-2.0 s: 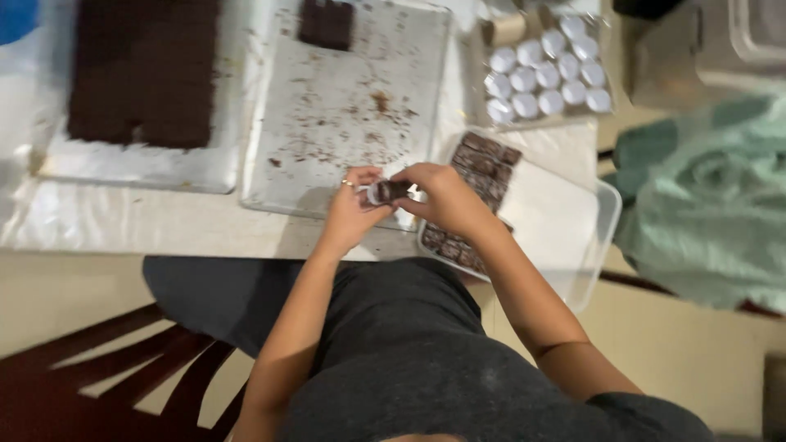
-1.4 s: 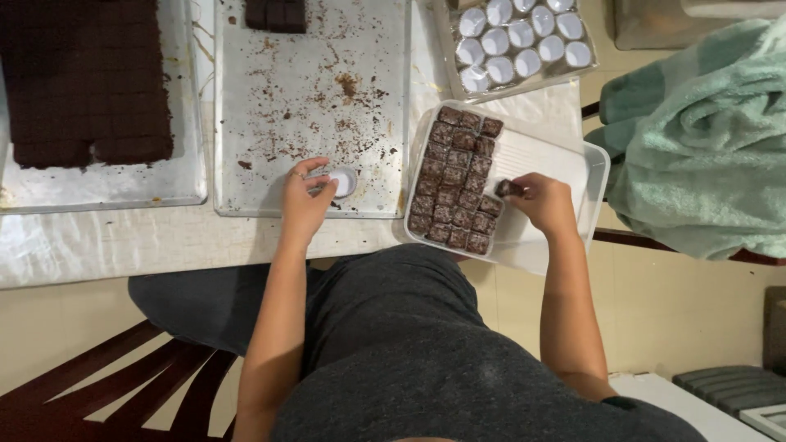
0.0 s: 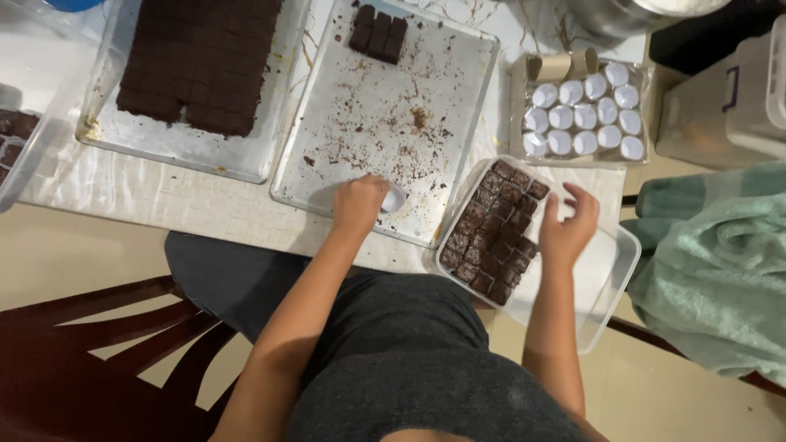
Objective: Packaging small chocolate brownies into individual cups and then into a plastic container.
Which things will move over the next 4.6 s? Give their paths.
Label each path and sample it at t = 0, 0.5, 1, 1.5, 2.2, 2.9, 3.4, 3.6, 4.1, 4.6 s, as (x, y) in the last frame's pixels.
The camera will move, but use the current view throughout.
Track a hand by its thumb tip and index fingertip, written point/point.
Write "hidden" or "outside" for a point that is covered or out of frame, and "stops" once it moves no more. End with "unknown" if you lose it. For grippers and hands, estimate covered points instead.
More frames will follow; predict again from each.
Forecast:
small chocolate brownie: (392, 54) (392, 54) (398, 57) (420, 130) (393, 187) (398, 206) (397, 209) (401, 211) (412, 216) (559, 220)
white paper cup: hidden (365, 195) (363, 185) (384, 172) (377, 178) (393, 204) (394, 208) (397, 210) (406, 216) (547, 217)
left hand: (384, 188)/(386, 187) (357, 188)/(353, 189) (357, 176)/(352, 178) (377, 165)/(370, 161) (380, 178)/(387, 171) (384, 194)/(395, 190) (397, 212)/(396, 199) (395, 212)/(397, 199) (397, 214)/(402, 199) (398, 220)/(403, 199)
right hand: (552, 196)/(566, 185) (398, 64)/(412, 55) (398, 66)/(412, 64) (421, 146)/(422, 123) (395, 203)/(400, 174) (406, 220)/(394, 198) (405, 222)/(401, 196) (400, 226)/(398, 194) (413, 228)/(405, 201) (544, 232)/(562, 214)

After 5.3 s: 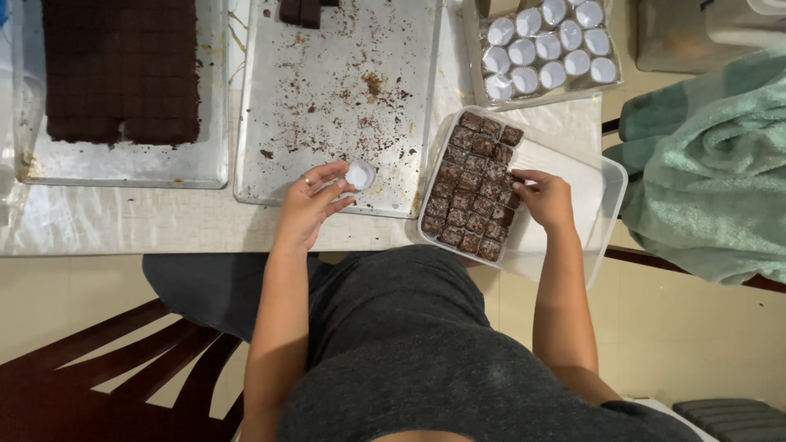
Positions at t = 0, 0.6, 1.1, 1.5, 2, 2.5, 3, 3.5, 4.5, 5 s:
small chocolate brownie: outside outside outside outside (348, 6) (370, 117) (362, 157) (372, 162) (377, 182) (467, 165)
stack of white paper cups: (359, 176) (362, 175) (369, 178) (370, 193) (364, 186) stops
white paper cup: hidden hidden hidden hidden hidden (348, 141) (355, 154) (371, 166) (372, 180) (461, 166)
left hand: (342, 184)/(344, 167) (366, 175)/(349, 156) (357, 170)/(358, 167) (355, 189)/(360, 179) (357, 171)/(355, 161) (336, 138)/(332, 132) (344, 148)/(342, 142) (358, 161)/(357, 160) (385, 194)/(365, 156) (388, 195)/(365, 150)
right hand: (514, 187)/(513, 174) (534, 180)/(545, 174) (500, 117)/(515, 103) (367, 13)/outside (350, 26)/outside (372, 138)/(364, 108) (359, 172)/(359, 150) (370, 165)/(389, 142) (391, 204)/(387, 156) (464, 178)/(469, 154)

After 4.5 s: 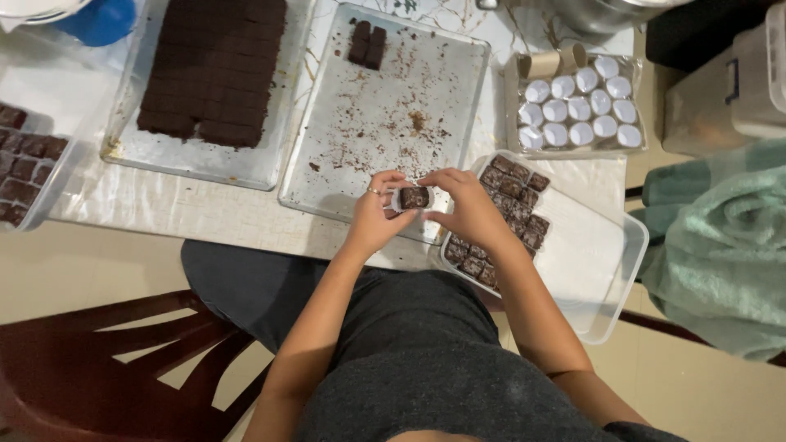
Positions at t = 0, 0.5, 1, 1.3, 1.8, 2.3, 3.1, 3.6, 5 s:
small chocolate brownie: (414, 198) (497, 195) (559, 210) (549, 206) stops
small chocolate brownie: (372, 60) (372, 60) (372, 60) (372, 60) (372, 60) (372, 60) (372, 60) (372, 60) (399, 184)
white paper cup: (407, 199) (489, 198) (551, 210) hidden hidden hidden hidden hidden hidden
left hand: (415, 214)/(402, 177) (418, 216)/(403, 172) (388, 205)/(385, 184) (390, 200)/(380, 175) (392, 197)/(386, 196) (389, 204)/(396, 199) (406, 203)/(398, 201) (390, 191)/(381, 194) (395, 180)/(399, 175)
right hand: (421, 222)/(424, 177) (490, 210)/(498, 189) (557, 226)/(568, 212) (561, 228)/(556, 206) (577, 216)/(592, 202) (577, 197)/(590, 187) (458, 145)/(472, 127) (381, 63)/(403, 55) (394, 205)/(407, 178)

